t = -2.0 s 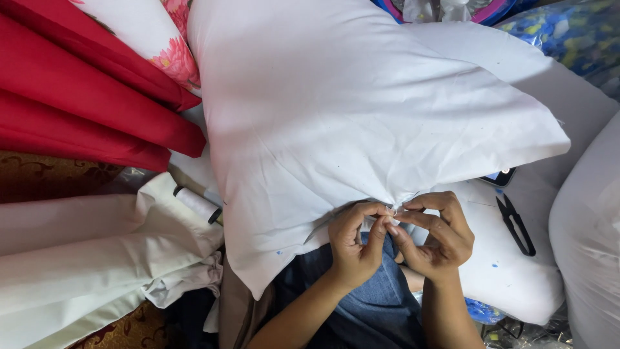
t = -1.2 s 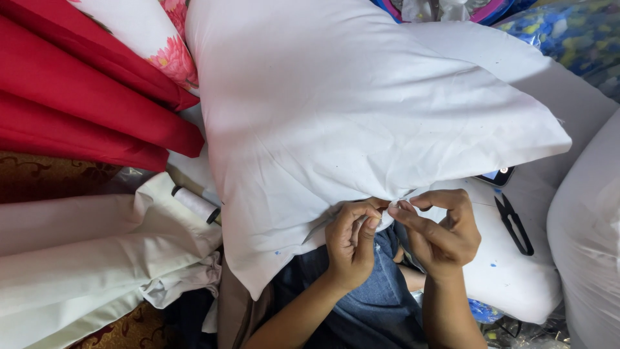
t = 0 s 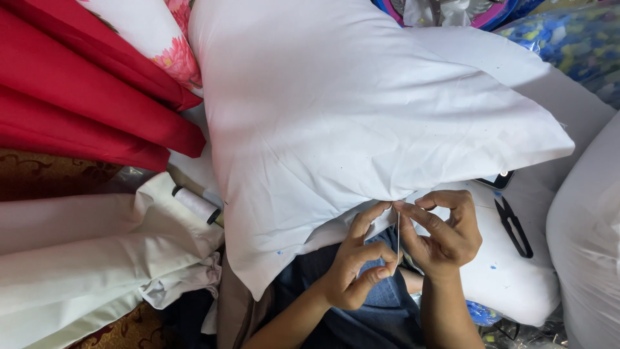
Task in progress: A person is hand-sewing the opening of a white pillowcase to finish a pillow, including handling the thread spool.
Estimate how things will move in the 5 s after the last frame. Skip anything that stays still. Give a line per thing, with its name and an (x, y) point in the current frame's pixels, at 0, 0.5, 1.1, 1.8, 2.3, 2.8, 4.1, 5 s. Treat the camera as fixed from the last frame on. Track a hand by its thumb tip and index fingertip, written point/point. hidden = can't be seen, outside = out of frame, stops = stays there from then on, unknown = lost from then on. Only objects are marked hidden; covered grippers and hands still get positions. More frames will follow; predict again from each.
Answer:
short piece of white thread: (398, 240) (392, 254) (391, 245) (409, 220) (404, 218) (400, 216) (385, 210) (398, 215)
left hand: (385, 269)/(390, 275) (380, 278)/(379, 272) (397, 239)/(394, 231) (390, 210)/(374, 211) (393, 209)/(372, 208) (396, 212)/(371, 209) (389, 212)/(368, 203) (392, 215)/(355, 197)
right hand: (402, 204)/(404, 203) (393, 237)/(400, 234) (385, 264)/(390, 260) (408, 209)/(415, 210) (396, 209)/(405, 210) (398, 214)/(421, 205) (392, 209)/(442, 198) (396, 210)/(430, 215)

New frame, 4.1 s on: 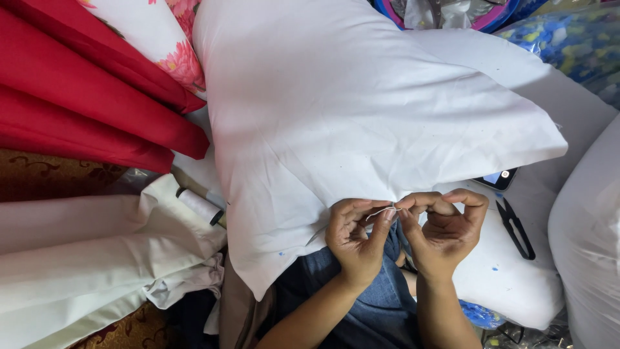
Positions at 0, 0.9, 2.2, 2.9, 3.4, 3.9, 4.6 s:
short piece of white thread: (387, 208) (400, 213) (397, 208) (398, 209) (397, 210) (398, 211) (400, 214)
left hand: (392, 211)/(370, 202) (395, 214)/(358, 196) (393, 210)/(364, 202) (397, 215)/(362, 208) (398, 217)/(371, 212) (401, 215)/(391, 219) (395, 214)/(387, 220)
right hand: (395, 207)/(444, 196) (398, 208)/(432, 214) (404, 207)/(444, 209) (403, 202)/(448, 192) (405, 206)/(447, 196) (404, 213)/(409, 209) (401, 212)/(403, 208)

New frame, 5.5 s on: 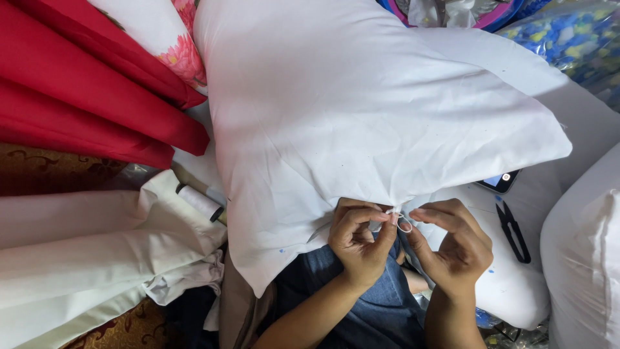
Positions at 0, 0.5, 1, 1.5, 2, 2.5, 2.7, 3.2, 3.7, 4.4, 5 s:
short piece of white thread: (401, 223) (402, 212) (402, 212) (404, 207) (404, 213) (404, 216) (404, 217) (401, 216) (402, 216) (400, 214) (401, 211)
left hand: (395, 211)/(386, 217) (396, 218)/(378, 214) (396, 209)/(376, 208) (399, 211)/(374, 211) (397, 213)/(376, 212) (399, 220)/(378, 215) (400, 222)/(375, 215) (399, 220)/(370, 212) (397, 218)/(364, 213) (407, 219)/(363, 215) (392, 214)/(396, 210)
right hand: (404, 225)/(418, 214) (400, 211)/(407, 207) (398, 212)/(404, 208) (410, 200)/(412, 199) (409, 219)/(416, 211) (407, 217)/(413, 213) (411, 217)/(413, 217) (406, 222)/(411, 217) (405, 221)/(408, 217) (412, 197)/(409, 205) (411, 205)/(413, 211)

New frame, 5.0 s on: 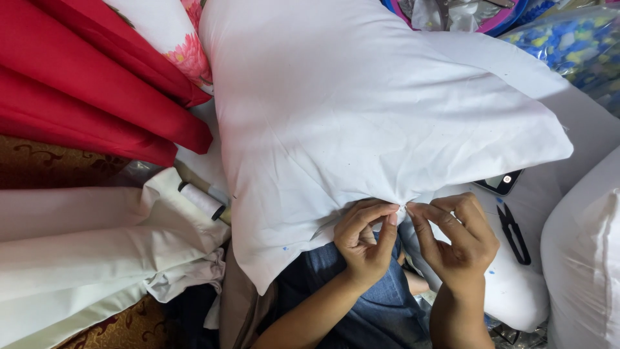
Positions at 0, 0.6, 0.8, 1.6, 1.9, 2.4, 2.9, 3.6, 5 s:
left hand: (393, 211)/(397, 208) (401, 214)/(385, 208) (400, 213)/(388, 209) (400, 215)/(400, 212) (406, 214)/(406, 210) (404, 209)/(404, 210) (398, 210)/(394, 211) (399, 212)/(398, 217) (400, 216)/(400, 218)
right hand: (411, 203)/(413, 208) (411, 207)/(412, 211) (412, 209)/(410, 213) (410, 214)/(412, 220) (413, 214)/(416, 220) (412, 214)/(416, 220) (413, 229)/(413, 219) (410, 214)/(415, 210) (406, 219)/(412, 218)

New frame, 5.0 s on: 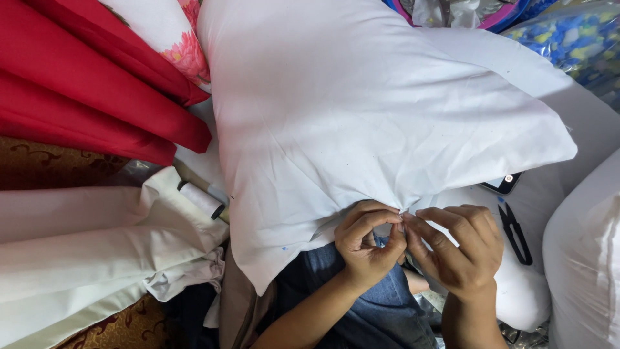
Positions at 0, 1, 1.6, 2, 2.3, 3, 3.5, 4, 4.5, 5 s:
large white pillow: (350, 124) (350, 123) (350, 124) (350, 124) (350, 122) (354, 116) (354, 118) (343, 116) (340, 117) (347, 120)
black thread snips: (514, 234) (514, 234) (514, 234) (514, 234) (514, 234) (514, 234) (514, 234) (514, 234) (507, 229) (489, 254)
short piece of white thread: (402, 217) (406, 211) (406, 214) (405, 215) (403, 218) (393, 212) (395, 220) (389, 230) (398, 229) (402, 231)
left hand: (399, 217)/(399, 219) (409, 215)/(402, 212) (402, 219)/(403, 219) (397, 222)/(400, 220) (397, 220)/(398, 220) (389, 218)/(392, 218) (389, 229)/(391, 229) (379, 239)/(381, 239) (395, 239)/(396, 242) (398, 242)/(399, 243)
right hand: (405, 220)/(411, 219) (409, 212)/(414, 205) (410, 214)/(414, 210) (411, 212)/(415, 206) (409, 210)/(415, 205) (399, 207)/(403, 205) (401, 209)/(402, 206) (522, 220)/(519, 205) (501, 236)/(517, 219) (497, 244)/(474, 231)

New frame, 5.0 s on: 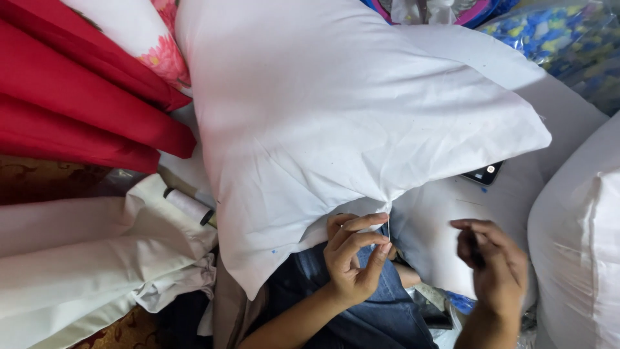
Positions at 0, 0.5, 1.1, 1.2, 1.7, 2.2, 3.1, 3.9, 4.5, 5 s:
large white pillow: (326, 123) (324, 127) (324, 127) (321, 128) (363, 136) stops
black thread snips: (472, 248) (387, 227) (381, 223) (378, 225) (555, 278) outside stops
white thread spool: (188, 206) (188, 206) (188, 206) (188, 206) (188, 206) (188, 206) (253, 284) (410, 271) (413, 271) (438, 323)
short piece of white thread: (388, 230) (386, 228) (395, 237) (394, 238) (344, 254) hidden hidden hidden hidden hidden
left hand: (385, 240)/(386, 242) (383, 243)/(383, 243) (382, 245)/(385, 246) (381, 246)/(384, 247) (332, 258)/(331, 257) (290, 189)/(294, 180) (276, 297)/(250, 247) (410, 262)/(440, 258) (416, 267)/(445, 257) outside/(450, 309)
right hand: (481, 237)/(460, 225) (397, 219)/(386, 237) (391, 213)/(394, 232) (392, 213)/(396, 233) (562, 267)/(584, 257) (562, 296)/(599, 317) (400, 281)/(388, 287) (454, 245)/(446, 228) (451, 238)/(448, 238) (525, 245)/(517, 243)

